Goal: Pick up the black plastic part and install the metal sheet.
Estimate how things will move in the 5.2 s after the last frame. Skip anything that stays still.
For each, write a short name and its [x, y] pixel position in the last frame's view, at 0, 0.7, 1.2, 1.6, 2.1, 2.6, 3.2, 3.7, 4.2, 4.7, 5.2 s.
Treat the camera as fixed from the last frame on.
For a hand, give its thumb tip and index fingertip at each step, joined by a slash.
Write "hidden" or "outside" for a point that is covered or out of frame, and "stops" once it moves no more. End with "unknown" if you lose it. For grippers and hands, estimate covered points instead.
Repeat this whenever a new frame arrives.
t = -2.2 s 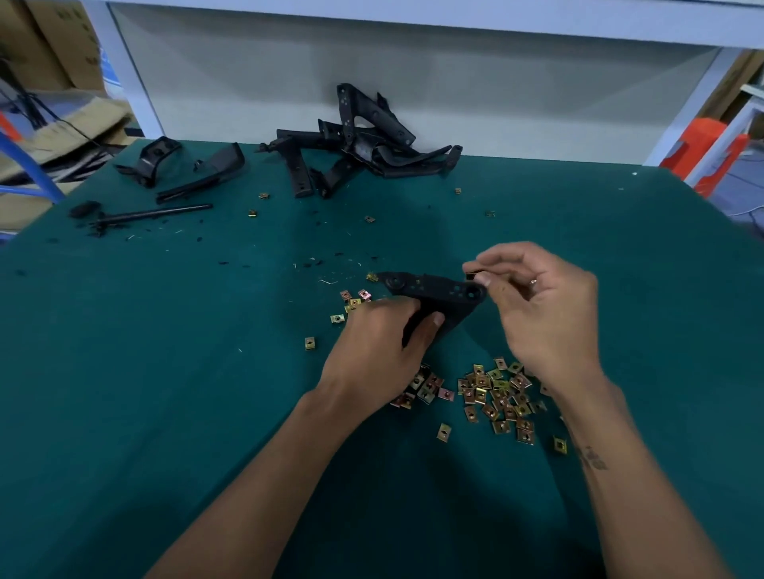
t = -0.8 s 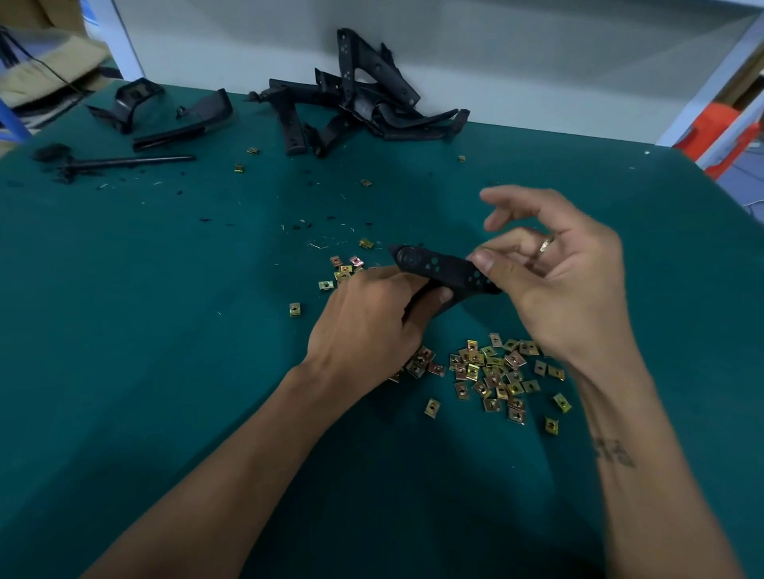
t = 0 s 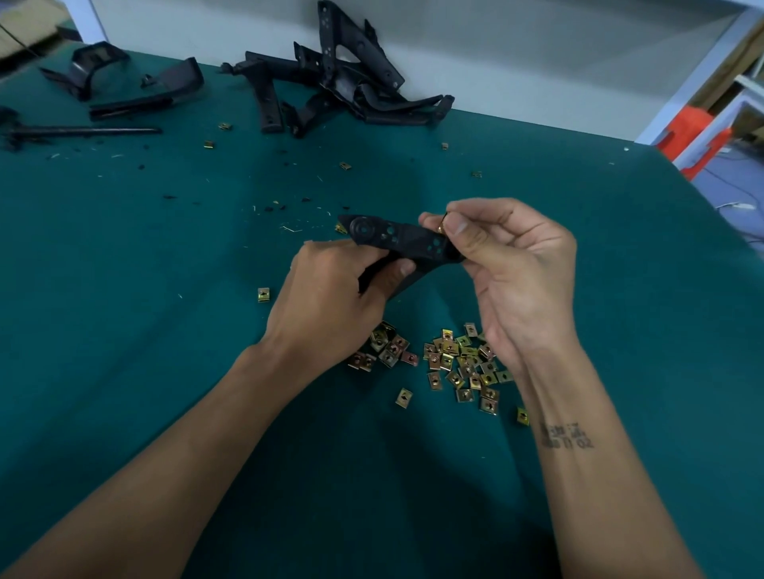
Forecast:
black plastic bracket: [403, 246] [404, 246] [400, 245] [399, 244] [396, 244] [392, 239] [394, 241] [394, 243] [378, 224] [382, 226] [387, 231]
small brass metal clip: [442, 226] [438, 228] [435, 230] [436, 230] [437, 231] [426, 226] [424, 241] [425, 244] [395, 210] [399, 212] [406, 218]
left hand: [399, 255]/[399, 256] [399, 255]/[388, 273] [398, 252]/[388, 267] [397, 250]/[382, 272] [399, 255]/[378, 274] [397, 245]/[373, 274] [397, 245]/[378, 275] [393, 245]/[373, 277] [372, 233]/[354, 275] [376, 236]/[354, 277] [383, 241]/[358, 280]
right hand: [447, 223]/[455, 210] [441, 217]/[448, 209] [440, 222]/[444, 213] [442, 221]/[443, 218] [454, 236]/[441, 219] [447, 242]/[434, 213] [463, 233]/[425, 227] [458, 222]/[429, 231] [485, 283]/[480, 286] [477, 334]/[456, 320] [479, 325]/[445, 323]

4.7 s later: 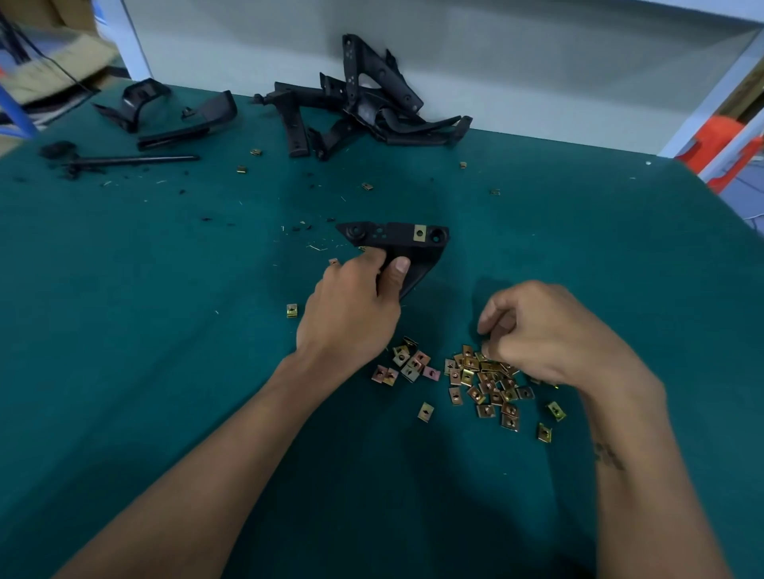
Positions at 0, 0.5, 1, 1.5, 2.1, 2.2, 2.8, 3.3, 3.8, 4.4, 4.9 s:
black plastic bracket: [403, 246] [409, 250] [416, 254] [419, 256] [420, 258] [420, 258] [418, 255] [441, 277] [449, 293] stops
small brass metal clip: [420, 233] [427, 238] [432, 243] [436, 247] [438, 248] [438, 248] [436, 246] [462, 274] [481, 303] stops
small brass metal clip: hidden hidden hidden hidden [435, 311] [434, 314] hidden hidden [453, 255] [464, 244] [450, 266]
left hand: [398, 255]/[377, 295] [405, 260]/[381, 298] [409, 265]/[384, 300] [411, 268]/[387, 303] [412, 266]/[390, 301] [413, 267]/[389, 302] [410, 267]/[391, 302] [429, 284]/[410, 300] [445, 304]/[429, 298] stops
right hand: [497, 350]/[476, 337] [499, 341]/[465, 339] [467, 319]/[453, 311] [473, 323]/[448, 310] [453, 315]/[440, 297] [438, 317]/[434, 304] [438, 290]/[435, 292] [495, 242]/[495, 238] [456, 253]/[458, 235] [469, 247]/[464, 237] [454, 258]/[450, 248]

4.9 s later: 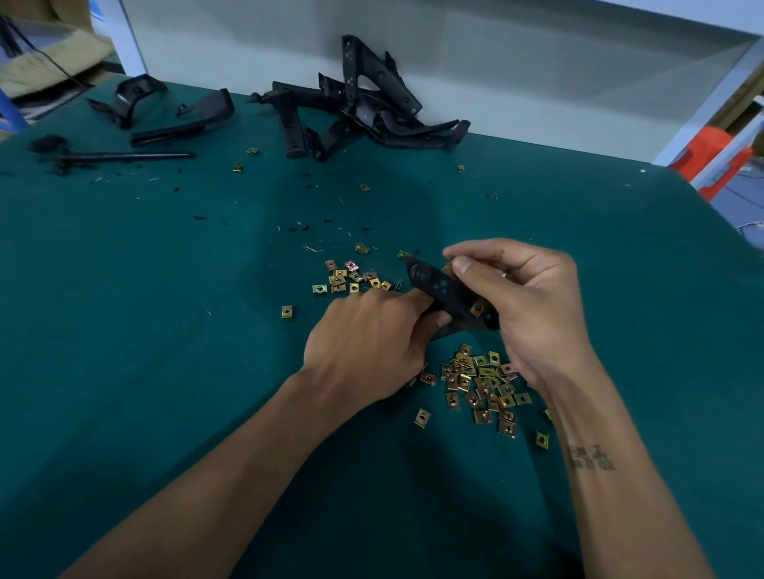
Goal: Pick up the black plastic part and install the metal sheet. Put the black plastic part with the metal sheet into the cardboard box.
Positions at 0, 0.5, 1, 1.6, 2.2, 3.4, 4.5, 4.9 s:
black plastic bracket: [451, 300] [442, 291] [438, 291] [430, 286] [434, 293] outside hidden hidden
small brass metal clip: [477, 308] hidden hidden hidden hidden outside hidden hidden
small brass metal clip: [449, 269] [444, 265] [442, 265] [434, 266] [428, 279] outside hidden hidden
left hand: [444, 310]/[430, 304] [441, 301]/[416, 310] [440, 297]/[411, 318] [438, 295]/[410, 316] [432, 301]/[400, 325] outside outside [386, 263]/[405, 262]
right hand: [454, 261]/[449, 251] [448, 259]/[446, 250] [447, 257]/[442, 257] [447, 267]/[434, 253] [448, 268]/[425, 278] outside outside [556, 298]/[536, 289]

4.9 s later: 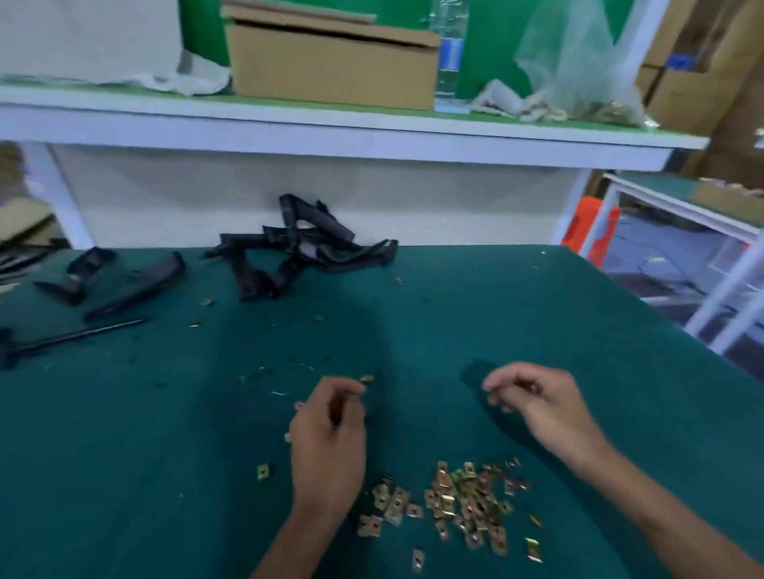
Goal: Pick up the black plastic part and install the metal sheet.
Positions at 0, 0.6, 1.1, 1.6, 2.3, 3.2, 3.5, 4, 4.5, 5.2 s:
black plastic bracket: [362, 259] [363, 260] [403, 256] [403, 352] [299, 391] [334, 395] [344, 397] [350, 398] stops
small copper-colored metal clip: hidden hidden hidden hidden [351, 429] [398, 393] [405, 394] [405, 393] [408, 396] [410, 401]
left hand: [349, 398]/[366, 395] [365, 407]/[371, 384] [365, 402]/[377, 385] [386, 399]/[364, 353] [328, 375]/[278, 334] [353, 394]/[333, 345] [359, 402]/[349, 347] [361, 405]/[354, 347] [366, 403]/[357, 346] [371, 403]/[361, 347]
right hand: [502, 393]/[483, 392] [381, 259]/[378, 249] [418, 247]/[417, 241] [450, 361]/[444, 353] [368, 427]/[354, 416] [400, 390]/[396, 383] [407, 397]/[407, 383] [408, 398]/[407, 378] [409, 391]/[410, 366] [402, 394]/[411, 383]

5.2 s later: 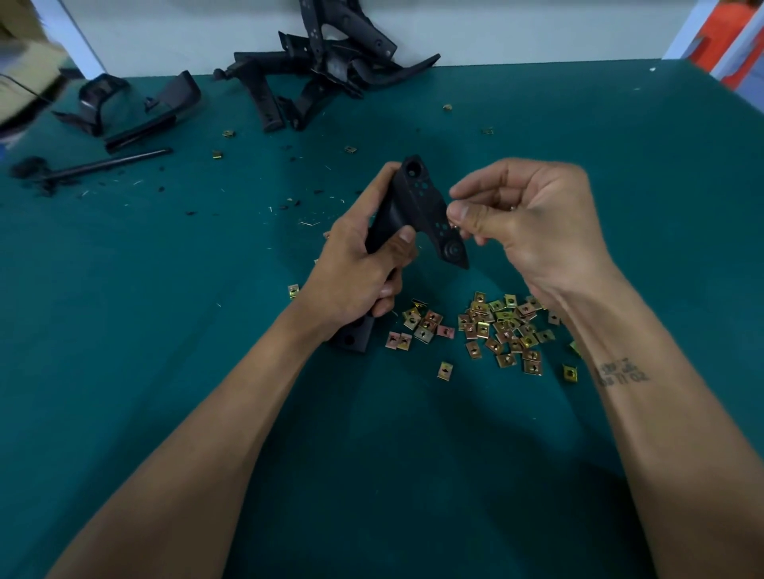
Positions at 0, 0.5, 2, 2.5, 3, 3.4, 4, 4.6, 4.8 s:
black plastic bracket: [389, 224] [377, 222] [361, 217] [350, 218] [370, 221] [384, 230] [387, 232] stops
small copper-colored metal clip: [454, 221] [438, 210] [412, 206] [394, 191] [425, 216] [441, 232] [444, 237] [448, 241] [449, 243]
small brass metal clip: hidden hidden hidden [414, 305] [470, 184] [465, 183] [462, 186] [459, 189] [451, 189]
left hand: [407, 228]/[398, 160] [396, 227]/[373, 157] [379, 220]/[368, 171] [364, 217]/[362, 192] [386, 228]/[389, 188] [400, 247]/[408, 186] [401, 252]/[407, 187] [405, 252]/[409, 186] [409, 254]/[412, 187]
right hand: [444, 213]/[457, 198] [449, 198]/[447, 193] [460, 188]/[456, 238] [419, 304]/[415, 308] [471, 200]/[467, 179] [464, 198]/[457, 177] [472, 184]/[468, 177] [464, 199]/[461, 176] [456, 196]/[457, 181]

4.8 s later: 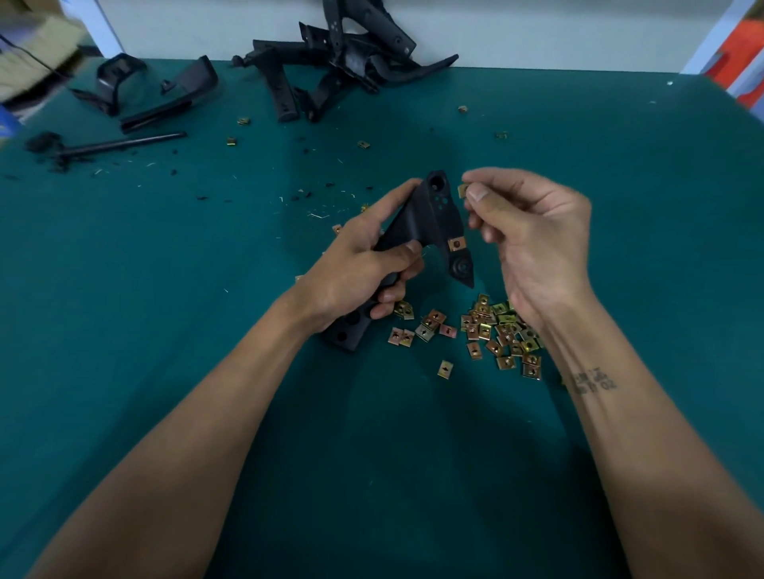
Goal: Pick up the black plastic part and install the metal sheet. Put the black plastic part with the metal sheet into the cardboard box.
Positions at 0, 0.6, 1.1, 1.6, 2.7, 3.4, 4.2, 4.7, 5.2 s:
black plastic bracket: [400, 232] [402, 233] [403, 233] [405, 233] [378, 162] outside hidden hidden hidden
small copper-colored metal clip: [457, 244] [459, 247] [459, 249] [460, 253] [394, 83] outside hidden hidden hidden
small brass metal clip: [463, 191] [457, 200] [456, 202] [449, 208] [351, 68] outside hidden hidden hidden
left hand: [416, 252]/[424, 186] [420, 249]/[432, 179] [419, 248]/[428, 177] [421, 249]/[424, 178] [383, 195]/[408, 190] outside unknown
right hand: [467, 197]/[469, 183] [457, 204]/[472, 198] [451, 206]/[466, 210] [448, 209]/[460, 212] [397, 234]/[394, 233] outside unknown

